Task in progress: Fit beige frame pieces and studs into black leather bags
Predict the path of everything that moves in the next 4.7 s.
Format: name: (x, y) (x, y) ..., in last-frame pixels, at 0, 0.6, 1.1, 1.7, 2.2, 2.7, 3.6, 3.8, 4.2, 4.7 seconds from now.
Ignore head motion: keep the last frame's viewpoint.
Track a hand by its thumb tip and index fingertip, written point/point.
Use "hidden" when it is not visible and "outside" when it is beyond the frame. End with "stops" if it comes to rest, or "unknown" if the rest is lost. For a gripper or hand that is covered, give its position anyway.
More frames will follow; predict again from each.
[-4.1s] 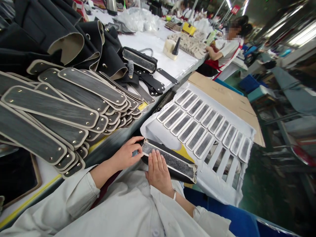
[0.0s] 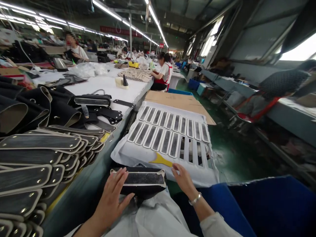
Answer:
black leather bag with beige-edged base: (140, 181) (138, 177) (135, 177) (134, 179) (133, 178) (146, 176) (143, 180) (143, 180) (140, 181) (139, 183)
yellow forked plastic tool: (164, 161) (160, 159) (163, 161) (179, 175) (174, 175) (174, 178) (169, 178) (169, 178) (168, 179) (168, 181)
left hand: (129, 191)/(128, 173) (149, 188)/(149, 167) (158, 186)/(157, 166) (157, 192)/(167, 174) (158, 193)/(167, 169) (170, 161)/(174, 176) (167, 160)/(167, 176) (168, 162)/(167, 175) (167, 165)/(166, 176) (166, 168)/(163, 176)
right hand: (173, 168)/(172, 164) (162, 161)/(164, 158) (163, 164)/(165, 163) (182, 177)/(176, 177) (175, 166)/(176, 180) (174, 169)/(178, 179) (169, 165)/(172, 175) (169, 165)/(172, 175) (170, 168)/(172, 178) (169, 169)/(171, 179)

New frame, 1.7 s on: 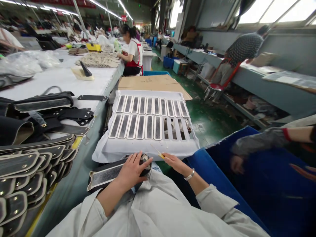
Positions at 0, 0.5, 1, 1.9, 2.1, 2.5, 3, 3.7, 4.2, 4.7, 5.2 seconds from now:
black leather bag with beige-edged base: (117, 174) (116, 174) (126, 168) (127, 172) (126, 172) (124, 174) (124, 176) (124, 177) (126, 173) (123, 173) (118, 174)
yellow forked plastic tool: (161, 155) (157, 157) (158, 160) (153, 161) (153, 162) (152, 163) (152, 165) (152, 171) (159, 139) (150, 140) (164, 164)
left hand: (144, 177)/(150, 158) (144, 178)/(148, 154) (148, 146)/(156, 158) (148, 145)/(151, 160) (149, 147)/(150, 159) (149, 150)/(150, 161) (148, 153)/(147, 161) (148, 157)/(152, 161) (146, 157)/(150, 160) (144, 160)/(147, 160) (147, 172)/(145, 153)
right hand: (163, 157)/(159, 158) (156, 148)/(160, 161) (157, 152)/(161, 159) (150, 149)/(156, 157) (151, 150)/(156, 158) (152, 152)/(156, 160) (151, 153)/(156, 161) (150, 158)/(154, 166) (164, 136)/(150, 139) (143, 136)/(142, 139) (160, 157)/(160, 162)

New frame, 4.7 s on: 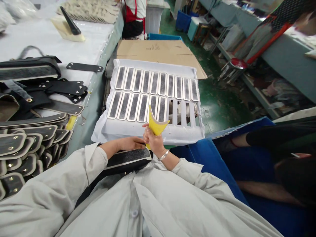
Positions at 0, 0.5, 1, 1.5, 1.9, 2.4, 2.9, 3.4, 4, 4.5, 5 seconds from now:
black leather bag with beige-edged base: (123, 161) (118, 162) (118, 163) (116, 163) (115, 163) stops
yellow forked plastic tool: (155, 129) (169, 157) (162, 164) (159, 163) (158, 162) (157, 162) (157, 164) (155, 163) (154, 161) (165, 146) (159, 145)
left hand: (147, 150)/(149, 148) (149, 162)/(147, 142) (148, 160)/(151, 141) (143, 157)/(153, 143) (142, 158)/(152, 145) (142, 162)/(146, 142) (139, 159)/(143, 142) (147, 173)/(146, 143) (147, 170)/(144, 142) (145, 163)/(142, 145) (144, 161)/(142, 145)
right hand: (147, 126)/(145, 127) (165, 150)/(164, 154) (159, 169)/(160, 164) (155, 167)/(157, 164) (153, 166)/(156, 164) (153, 166)/(156, 165) (151, 165)/(153, 165) (150, 166)/(151, 165) (148, 163)/(150, 164) (158, 142)/(158, 144) (152, 142)/(150, 143)

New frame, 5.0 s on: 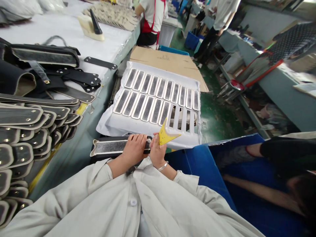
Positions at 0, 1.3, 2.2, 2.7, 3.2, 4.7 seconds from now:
black leather bag with beige-edged base: (120, 147) (119, 149) (123, 150) (123, 150) hidden (111, 152)
yellow forked plastic tool: (163, 138) (157, 124) (119, 134) (105, 135) (108, 138) (126, 158)
left hand: (146, 152)/(147, 137) (150, 156)/(149, 138) (78, 148)/(101, 141) (76, 149)/(101, 142) unknown
right hand: (158, 134)/(155, 136) (152, 122)/(150, 125) (109, 131)/(117, 132) (87, 141)/(100, 138) (90, 141)/(103, 140) (116, 154)/(118, 150)

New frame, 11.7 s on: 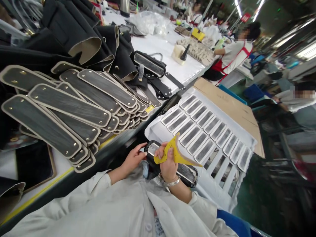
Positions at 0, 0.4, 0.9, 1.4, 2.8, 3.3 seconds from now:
black leather bag with beige-edged base: (173, 167) (172, 163) (173, 163) (173, 166) (170, 159) (169, 162)
yellow forked plastic tool: (172, 153) (172, 149) (172, 146) (182, 150) (161, 135) hidden

